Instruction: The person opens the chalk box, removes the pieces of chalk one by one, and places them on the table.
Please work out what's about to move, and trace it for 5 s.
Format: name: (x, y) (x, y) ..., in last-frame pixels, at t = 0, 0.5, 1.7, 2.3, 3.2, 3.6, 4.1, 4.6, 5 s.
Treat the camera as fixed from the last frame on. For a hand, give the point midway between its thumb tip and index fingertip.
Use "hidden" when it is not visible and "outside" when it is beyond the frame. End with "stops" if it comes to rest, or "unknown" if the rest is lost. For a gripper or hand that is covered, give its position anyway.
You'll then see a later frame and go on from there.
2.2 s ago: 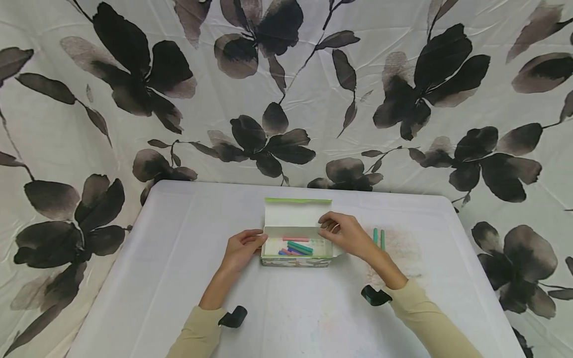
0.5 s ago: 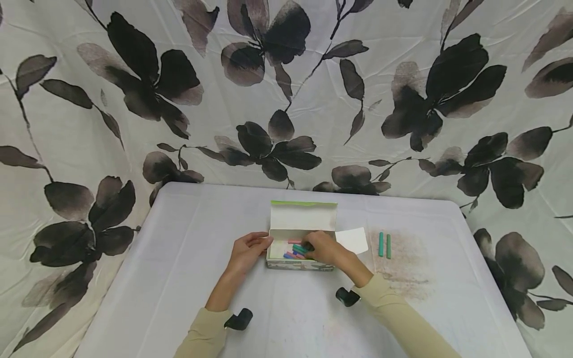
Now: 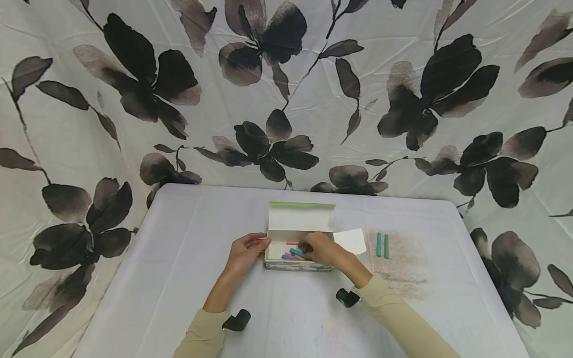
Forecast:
teal chalk stick: (299, 253) (303, 252) (354, 225) (380, 231) (391, 250) (389, 253) stops
right hand: (292, 250) (295, 250) (347, 222) (374, 229) (384, 248) (385, 245) (381, 232) (365, 224) (341, 222)

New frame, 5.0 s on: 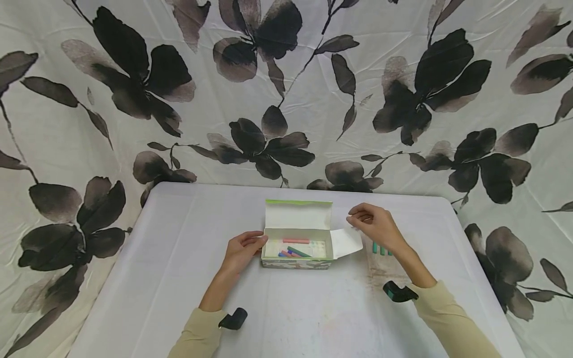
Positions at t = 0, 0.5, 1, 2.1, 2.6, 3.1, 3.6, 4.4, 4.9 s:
green chalk stick: (299, 253) (299, 253) (299, 253) (297, 252) (302, 244) (318, 229) (342, 222) (379, 225) (391, 235)
right hand: (339, 217) (312, 226) (295, 241) (289, 252) (293, 242) (308, 230) (332, 221) (370, 224) (382, 233)

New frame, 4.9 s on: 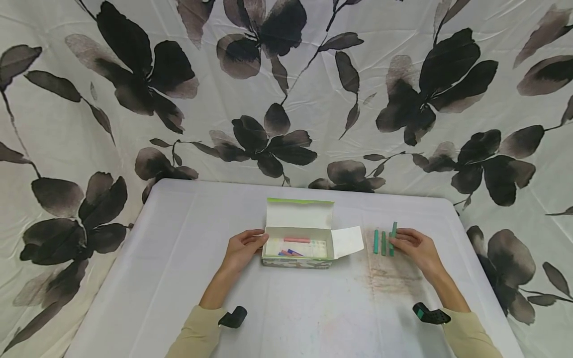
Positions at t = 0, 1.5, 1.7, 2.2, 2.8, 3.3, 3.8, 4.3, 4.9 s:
green chalk stick: (393, 236) (401, 247) stops
pink chalk stick: (288, 253) (288, 253) (288, 253) (288, 253) (288, 253) (288, 253) (288, 253) (290, 253) (305, 245)
right hand: (384, 233) (387, 223) (380, 219) (357, 214) (322, 222) (302, 234) (289, 248) (285, 252) (292, 241)

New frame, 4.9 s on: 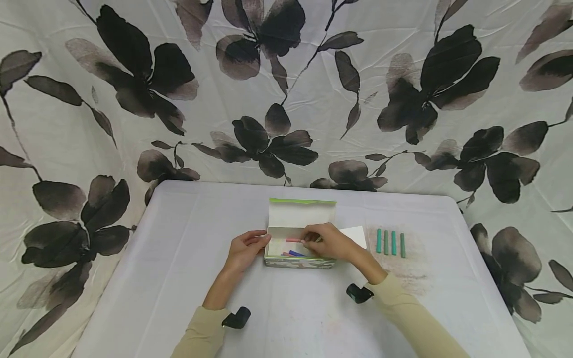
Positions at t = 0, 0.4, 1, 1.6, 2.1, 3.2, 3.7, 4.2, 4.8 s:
pink chalk stick: (307, 246) (324, 237) (355, 228) (383, 231) (398, 244) (408, 252) stops
right hand: (293, 242) (310, 224) (346, 212) (376, 216) (391, 229) (397, 233) (388, 220) (365, 213) (323, 220)

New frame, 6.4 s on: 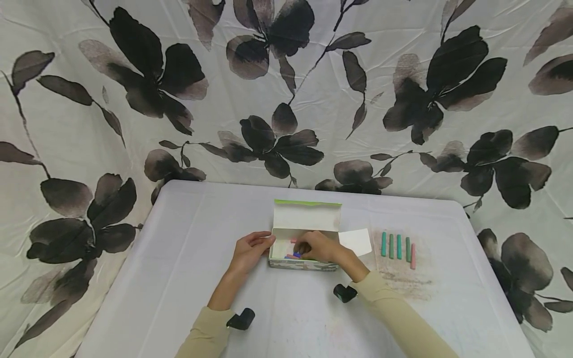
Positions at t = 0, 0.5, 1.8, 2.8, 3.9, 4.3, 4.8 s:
blue chalk stick: (300, 256) (303, 252) (357, 226) (386, 255) (382, 265) stops
right hand: (290, 254) (290, 248) (349, 217) (379, 244) (376, 239) (374, 225) (353, 217)

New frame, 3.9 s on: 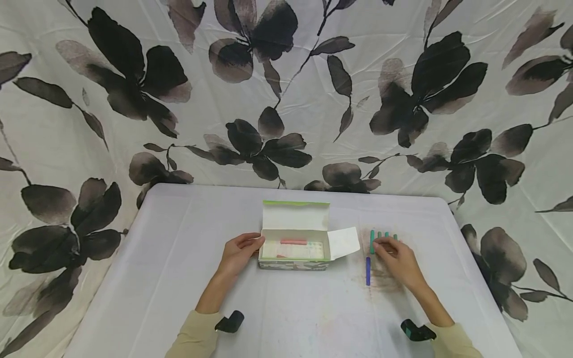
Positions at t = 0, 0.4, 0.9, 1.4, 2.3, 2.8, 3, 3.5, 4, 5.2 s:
pink chalk stick: (282, 257) (282, 257) (282, 257) (282, 257) (282, 257) (283, 259) (283, 259) (292, 250) (308, 237) (362, 233)
right hand: (365, 242) (361, 228) (341, 220) (312, 226) (280, 253) (279, 257) (279, 257) (279, 246) (296, 233) (355, 228)

